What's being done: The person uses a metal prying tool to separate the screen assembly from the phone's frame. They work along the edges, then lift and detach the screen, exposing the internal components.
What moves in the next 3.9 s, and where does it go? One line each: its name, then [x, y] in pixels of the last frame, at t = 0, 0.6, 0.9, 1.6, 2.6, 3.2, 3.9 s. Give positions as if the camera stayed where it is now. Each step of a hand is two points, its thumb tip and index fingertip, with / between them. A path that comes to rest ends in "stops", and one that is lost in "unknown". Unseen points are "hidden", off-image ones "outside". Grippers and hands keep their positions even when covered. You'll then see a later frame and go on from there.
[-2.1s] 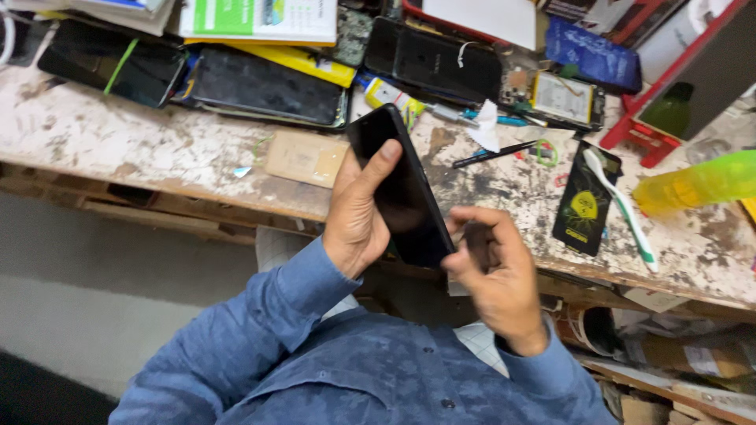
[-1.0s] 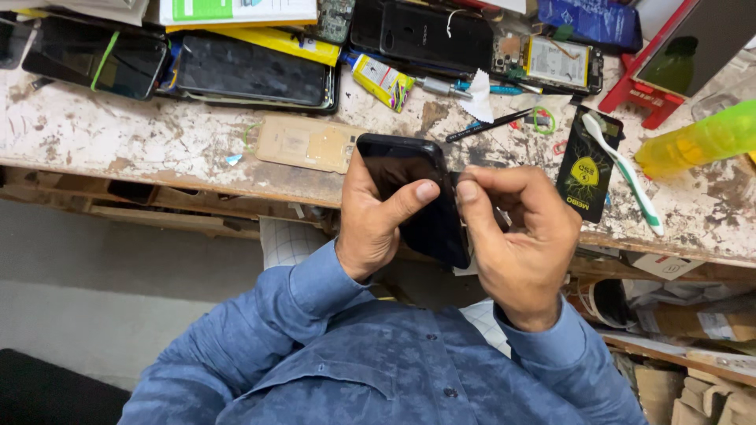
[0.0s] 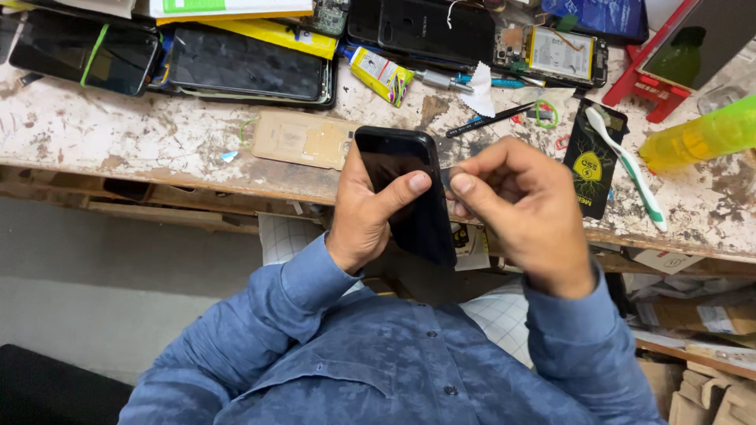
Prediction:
black smartphone: [406, 192] [404, 194] [404, 195] [407, 199] [408, 201] [415, 202] [441, 159]
thin metal prying tool: [449, 179] [441, 182] [447, 179] [446, 181] [447, 181] [473, 172] [541, 184]
left hand: [423, 179]/[408, 146] [418, 174]/[401, 141] [420, 177]/[405, 144] [421, 183]/[407, 149] [424, 187]/[410, 153] [410, 167]/[418, 132] [399, 142]/[391, 110]
right hand: [458, 179]/[463, 176] [454, 185]/[456, 180] [456, 177]/[461, 177] [454, 176]/[458, 176] [458, 177]/[462, 177] [477, 172]/[480, 161] [506, 183]/[529, 151]

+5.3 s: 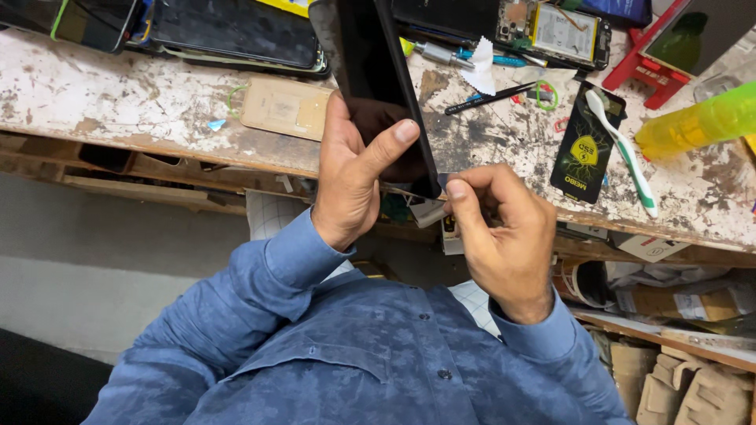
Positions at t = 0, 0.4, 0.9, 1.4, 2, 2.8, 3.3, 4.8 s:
black smartphone: [380, 89] [362, 97] [359, 95] [377, 99] [283, 36] [287, 24] [274, 27] [373, 97]
thin metal prying tool: [446, 182] [442, 176] [439, 169] [435, 190] [394, 68] [375, 58] hidden [459, 173]
left hand: [408, 128]/[384, 81] [410, 134]/[370, 97] [408, 130]/[364, 91] [408, 136]/[383, 100] [313, 69]/[276, 43] [302, 42]/[266, 16] [291, 39]/[255, 16] [409, 126]/[381, 75]
right hand: [455, 182]/[457, 187] [445, 179]/[452, 175] [442, 169]/[445, 170] [438, 175]/[442, 192] [350, 112]/[360, 99] [348, 90]/[345, 84] [365, 90]/[363, 87] [463, 179]/[471, 167]

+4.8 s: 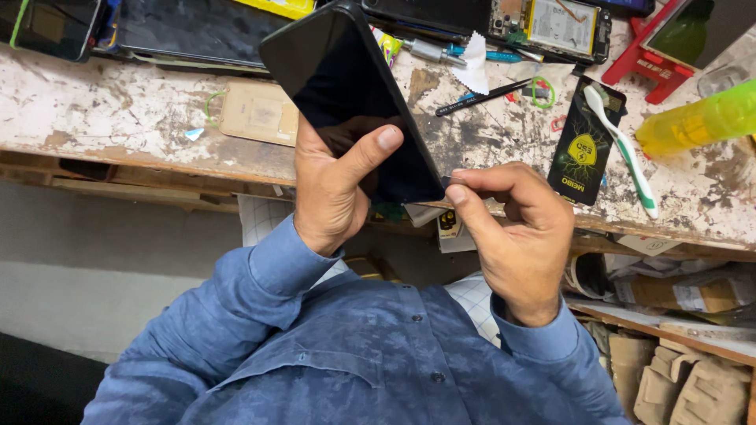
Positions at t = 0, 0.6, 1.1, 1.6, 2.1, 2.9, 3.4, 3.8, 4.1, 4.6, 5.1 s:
black smartphone: [354, 104] [357, 108] [350, 135] [341, 145] [358, 170] [380, 126] stops
thin metal prying tool: [450, 183] [449, 181] [449, 160] [446, 156] [453, 197] [498, 176] [472, 183] [463, 181] [462, 180] [462, 178] [463, 169]
left hand: [394, 134]/[363, 79] [400, 140]/[367, 90] [405, 155]/[403, 137] [398, 160]/[389, 141] [394, 178]/[387, 162] [395, 128]/[394, 92] [395, 133]/[391, 96] [402, 140]/[392, 106] [407, 140]/[399, 110] [412, 140]/[402, 110] [413, 138]/[405, 113]
right hand: [455, 190]/[462, 177] [452, 187]/[459, 175] [453, 172]/[459, 162] [449, 165]/[455, 160] [456, 203]/[466, 197] [495, 180]/[495, 175] [477, 186]/[479, 185] [468, 181]/[472, 184] [468, 181]/[471, 183] [468, 179]/[471, 179] [467, 176]/[473, 172]

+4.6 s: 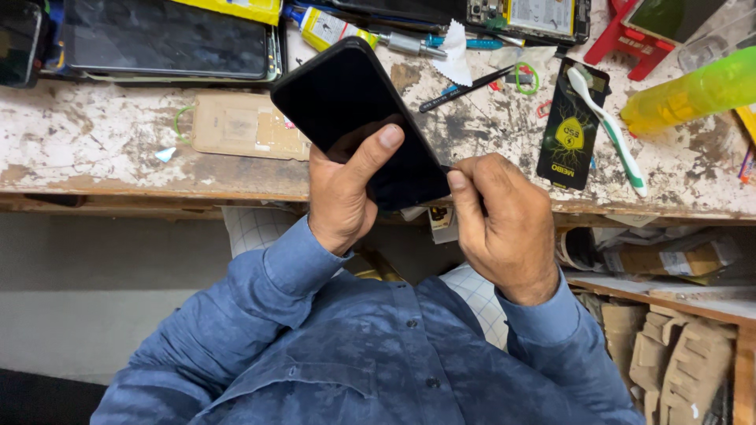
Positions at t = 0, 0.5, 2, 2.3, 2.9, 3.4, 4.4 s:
thin metal prying tool: [448, 170] [448, 161] [444, 146] [467, 161] [461, 193] [479, 202] hidden
left hand: [394, 134]/[381, 103] [395, 131]/[384, 106] [384, 126]/[369, 98] [372, 129]/[359, 86] [371, 134]/[354, 90] [379, 141]/[366, 106] [362, 127]/[349, 95]
right hand: [454, 171]/[456, 171] [453, 168]/[458, 164] [446, 152]/[456, 146] [465, 157]/[456, 152] [466, 195]/[473, 187] [464, 191]/[472, 184] [488, 180]/[464, 155]

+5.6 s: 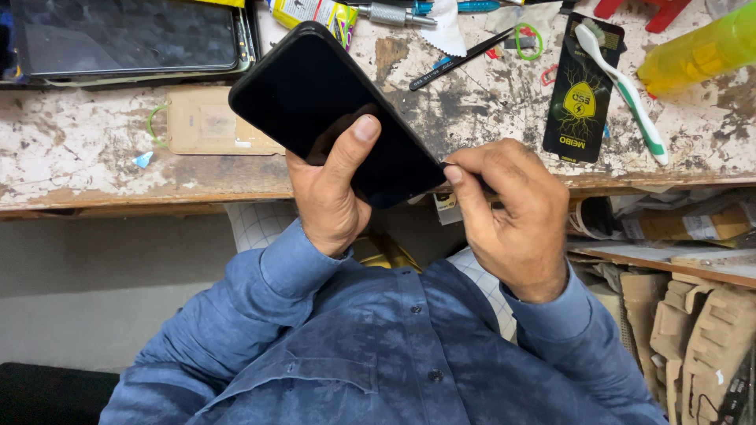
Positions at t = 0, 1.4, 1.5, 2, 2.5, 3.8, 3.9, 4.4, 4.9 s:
black smartphone: [337, 114] [360, 114] [367, 126] [401, 201] [407, 210] [399, 209] [398, 208] [397, 203] [399, 214]
thin metal prying tool: [450, 166] [517, 148] [518, 146] [503, 180] [476, 198] [469, 192] [469, 193] [451, 185] [453, 193]
left hand: [365, 126]/[352, 100] [385, 126]/[380, 81] [399, 140]/[396, 91] [403, 226]/[396, 214] [403, 232]/[399, 220] [403, 235]/[403, 214] [403, 235]/[401, 215] [402, 232]/[408, 198] [401, 244]/[405, 215]
right hand: [454, 167]/[455, 161] [528, 144]/[524, 129] [523, 148]/[521, 128] [509, 178]/[506, 176] [478, 192]/[485, 182] [477, 191]/[475, 183] [476, 191]/[472, 183] [473, 187]/[454, 169] [474, 194]/[456, 177]

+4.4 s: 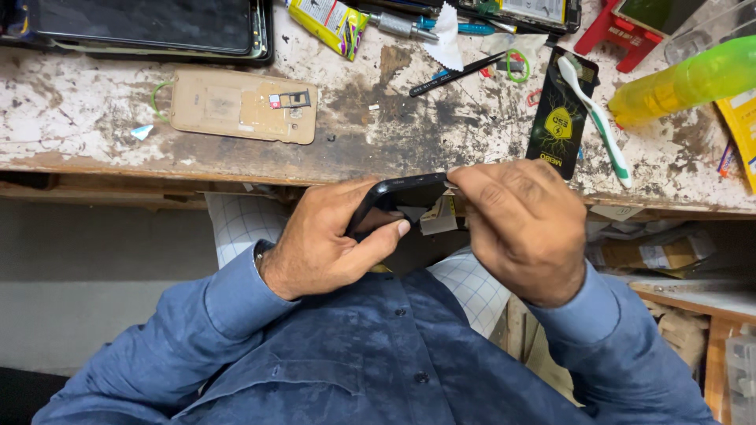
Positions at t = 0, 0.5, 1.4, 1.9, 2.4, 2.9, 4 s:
black smartphone: [397, 201] [397, 212] [394, 234] [387, 230] [392, 230] [393, 229] [383, 215]
thin metal prying tool: [451, 185] [451, 194] [461, 195] [463, 204] [465, 204] [465, 205] [439, 191]
left hand: [399, 229]/[408, 196] [397, 241]/[403, 213] [397, 251]/[401, 231] [402, 240]/[410, 209] [405, 241]/[414, 209] [410, 240]/[415, 210] [394, 233]/[398, 199]
right hand: [471, 190]/[458, 169] [471, 196]/[456, 179] [473, 191]/[464, 181] [468, 205]/[469, 199] [469, 203]/[472, 201] [471, 201]/[472, 198] [456, 199]/[442, 185]

